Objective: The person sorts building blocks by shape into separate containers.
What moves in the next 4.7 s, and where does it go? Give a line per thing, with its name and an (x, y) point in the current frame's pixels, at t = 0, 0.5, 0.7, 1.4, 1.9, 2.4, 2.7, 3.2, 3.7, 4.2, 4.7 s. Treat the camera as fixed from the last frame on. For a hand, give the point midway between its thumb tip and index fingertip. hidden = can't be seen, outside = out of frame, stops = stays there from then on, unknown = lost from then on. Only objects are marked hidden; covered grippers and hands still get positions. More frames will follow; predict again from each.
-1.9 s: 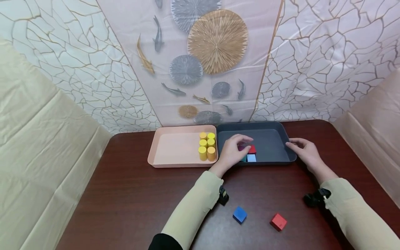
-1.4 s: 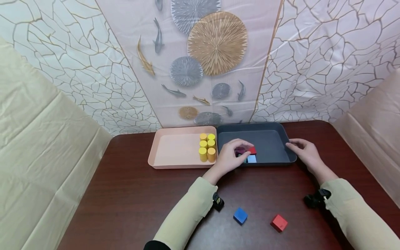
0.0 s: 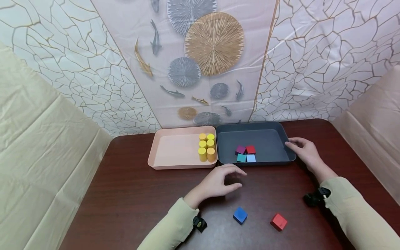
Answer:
dark blue cube: (240, 215) (240, 215) (240, 215) (240, 215) (241, 215) (242, 213) (242, 211) (242, 206) (243, 199) (244, 188) (244, 176)
left hand: (247, 179) (245, 191) (245, 196) (243, 209) (243, 209) (243, 208) (244, 206) (244, 201) (244, 194) (244, 184) (244, 172)

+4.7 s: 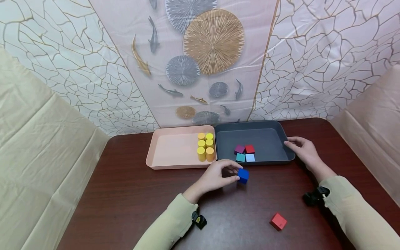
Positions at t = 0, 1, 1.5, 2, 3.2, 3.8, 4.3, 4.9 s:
dark blue cube: (243, 176) (252, 152) (258, 151) (261, 151) (263, 154) (266, 156) stops
left hand: (244, 172) (253, 150) (259, 149) (262, 150) (264, 152) stops

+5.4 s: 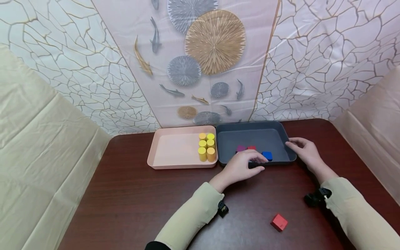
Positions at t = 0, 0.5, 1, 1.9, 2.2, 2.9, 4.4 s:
left hand: (269, 164) (271, 175) (274, 185) (279, 204) (281, 210) (286, 219) (284, 219)

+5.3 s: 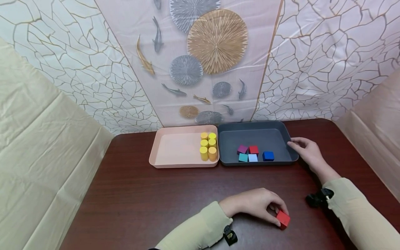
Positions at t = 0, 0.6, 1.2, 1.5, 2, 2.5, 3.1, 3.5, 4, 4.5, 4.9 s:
red cube: (283, 219) (283, 210) (275, 194) (270, 184) (262, 170) (257, 161) (247, 153) (243, 146) (242, 141) (241, 138) (240, 138)
left hand: (287, 217) (286, 209) (279, 192) (275, 184) (267, 169) (262, 160) (252, 152) (247, 145) (246, 140) (245, 137) (245, 137)

